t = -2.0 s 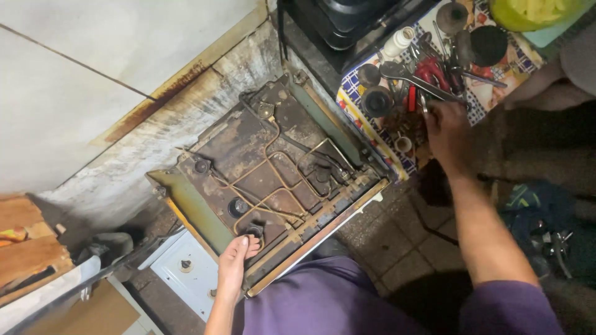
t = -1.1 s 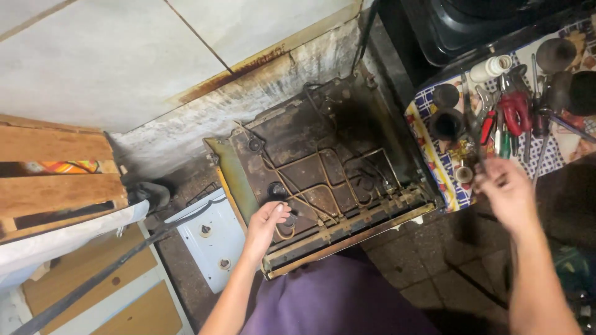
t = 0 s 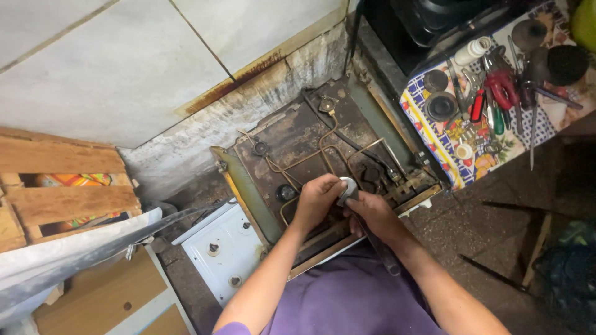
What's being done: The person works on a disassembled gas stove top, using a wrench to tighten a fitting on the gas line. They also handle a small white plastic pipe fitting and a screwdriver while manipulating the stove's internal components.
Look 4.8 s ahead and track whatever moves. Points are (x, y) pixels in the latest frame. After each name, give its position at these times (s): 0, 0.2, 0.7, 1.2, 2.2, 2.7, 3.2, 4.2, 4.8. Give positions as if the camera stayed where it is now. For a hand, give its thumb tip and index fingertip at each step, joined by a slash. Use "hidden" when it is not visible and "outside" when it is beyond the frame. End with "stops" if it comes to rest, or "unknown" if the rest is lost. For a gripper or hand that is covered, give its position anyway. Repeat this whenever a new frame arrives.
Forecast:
large steel adjustable wrench: (370, 230) (383, 210) (415, 203) (398, 192) (347, 160) (356, 155) (368, 115) (372, 111) (360, 156)
left hand: (345, 184)/(344, 184) (351, 168)/(352, 169) (376, 165)/(375, 169) (359, 155)/(361, 154) (332, 128)/(331, 124) (332, 124)/(329, 121) (320, 101)/(317, 108) (324, 107)/(327, 111) (331, 102)/(332, 108)
right hand: (347, 200)/(347, 207) (358, 180)/(357, 187) (384, 177)/(383, 185) (368, 166)/(367, 172) (333, 132)/(333, 139) (337, 130)/(337, 136) (350, 113)/(353, 114) (355, 116)/(352, 118) (342, 132)/(341, 136)

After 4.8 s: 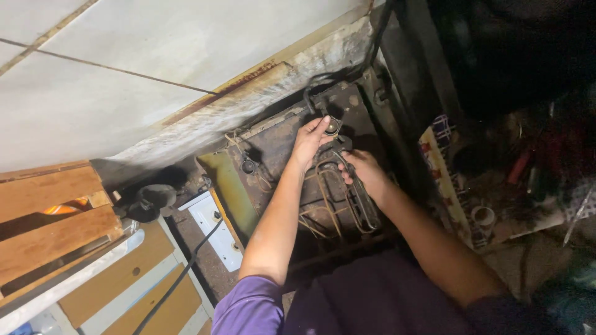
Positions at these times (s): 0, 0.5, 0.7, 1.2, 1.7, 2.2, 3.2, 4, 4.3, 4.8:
large steel adjustable wrench: (357, 185) (340, 186) (337, 184) (333, 183) (324, 172) (319, 174) (314, 168) stops
left hand: (331, 117)/(333, 120) (329, 117)/(332, 119) (331, 117)/(333, 119) (328, 118)/(331, 119) (330, 120)/(331, 119) (331, 122)/(331, 121) (324, 167)/(323, 145) (329, 148)/(327, 147) stops
right hand: (341, 152)/(340, 155) (331, 146)/(333, 152) (330, 147)/(331, 151) (329, 149)/(330, 153) (325, 148)/(327, 150) (327, 140)/(330, 148) (322, 146)/(326, 153) (332, 152)/(329, 153) (338, 149)/(334, 135) (325, 150)/(326, 147)

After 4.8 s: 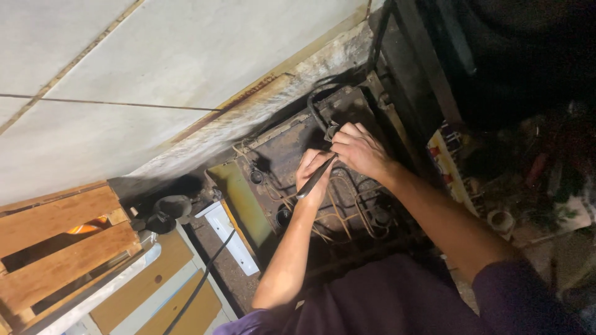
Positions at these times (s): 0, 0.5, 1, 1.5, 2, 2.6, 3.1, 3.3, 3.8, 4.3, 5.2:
large steel adjustable wrench: (319, 174) (318, 172) (319, 168) (324, 177) (317, 168) (319, 173) (318, 159) (316, 165) (311, 161) (318, 169) (316, 170)
left hand: (335, 156)/(335, 157) (334, 156)/(333, 156) (327, 162)/(330, 159) (324, 113)/(331, 108) (345, 97)/(346, 129) (327, 103)/(347, 113) (314, 125)/(334, 121) (317, 130)/(330, 125) (277, 144)/(301, 136) (312, 194)/(314, 193) (310, 194)/(314, 175)
right hand: (333, 157)/(334, 153) (331, 160)/(331, 147) (329, 145)/(320, 161) (330, 153)/(323, 162) (326, 142)/(316, 152) (329, 149)/(320, 159) (332, 154)/(327, 161) (331, 121)/(335, 108) (313, 114)/(319, 132) (313, 114)/(323, 131) (316, 114)/(326, 132)

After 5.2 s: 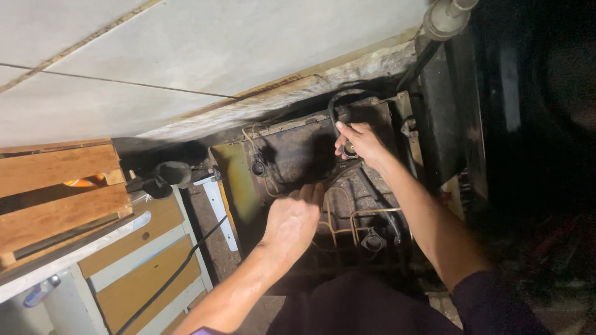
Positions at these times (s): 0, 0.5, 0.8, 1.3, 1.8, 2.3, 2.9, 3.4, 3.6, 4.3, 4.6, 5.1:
large steel adjustable wrench: (321, 187) (320, 185) (321, 178) (318, 176) (319, 176) (322, 169) (319, 169) (303, 187) (300, 176) (358, 255) (377, 257) (401, 186)
left hand: (309, 209)/(318, 191) (309, 209)/(306, 212) (319, 199)/(318, 191) (305, 203)/(303, 208) (313, 196)/(310, 198) (319, 185)/(318, 186) (311, 159)/(311, 164) (297, 177)/(301, 181) (293, 195)/(296, 197) (346, 312)/(350, 306) (362, 329)/(368, 319) (320, 182)/(322, 172)
right hand: (336, 124)/(342, 145) (333, 123)/(337, 145) (329, 124)/(334, 145) (329, 128)/(336, 147) (332, 124)/(336, 145) (332, 120)/(334, 122) (348, 178)/(339, 176) (334, 150)/(323, 152) (326, 153)/(313, 153) (364, 215)/(352, 219) (387, 205)/(373, 208) (381, 183)/(391, 174)

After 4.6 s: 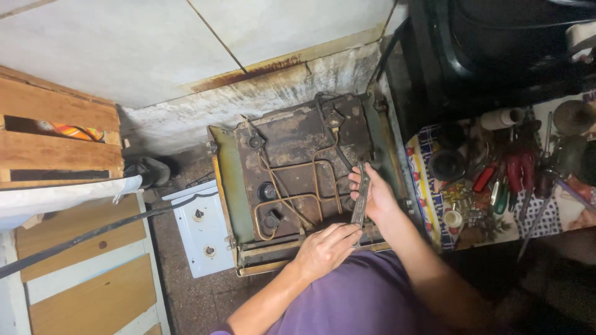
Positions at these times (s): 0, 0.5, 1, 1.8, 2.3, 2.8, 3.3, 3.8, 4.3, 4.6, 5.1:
large steel adjustable wrench: (361, 195) (376, 146) (389, 136) (387, 127) (382, 134) (382, 144) stops
left hand: (355, 242)/(360, 231) (311, 141)/(312, 136) (335, 101)/(348, 107) (340, 98)/(344, 113) (342, 99)/(345, 114) (340, 96)/(343, 113) (341, 96)/(343, 112) (339, 94)/(341, 110) stops
right hand: (366, 163)/(354, 168) (360, 143)/(367, 140) (359, 139)/(364, 135) (362, 134)/(369, 140) (356, 144)/(366, 142) (356, 135)/(360, 140) (356, 135)/(358, 140) (351, 129)/(356, 141) stops

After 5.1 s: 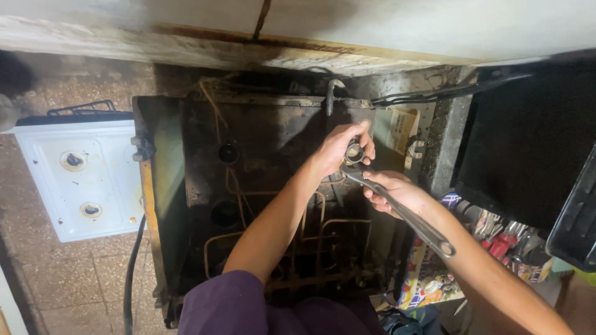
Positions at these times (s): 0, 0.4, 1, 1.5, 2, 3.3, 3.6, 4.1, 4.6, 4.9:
large steel adjustable wrench: (399, 209) (401, 206) (402, 202) stops
left hand: (370, 122)/(365, 145) (368, 122)/(364, 145) (364, 119)/(363, 144) (366, 122)/(369, 144) (352, 179)/(356, 161) (355, 181)/(359, 163) (356, 117)/(376, 130) (382, 119)/(363, 147) (363, 125)/(358, 149) (378, 119)/(359, 147)
right hand: (365, 173)/(363, 182) (362, 168)/(362, 181) (364, 165)/(359, 176) (362, 170)/(363, 179) (369, 165)/(363, 177) (378, 173)/(367, 188) (378, 181)/(376, 189) (375, 179)/(373, 187) (376, 174)/(371, 185) (375, 180)/(368, 185)

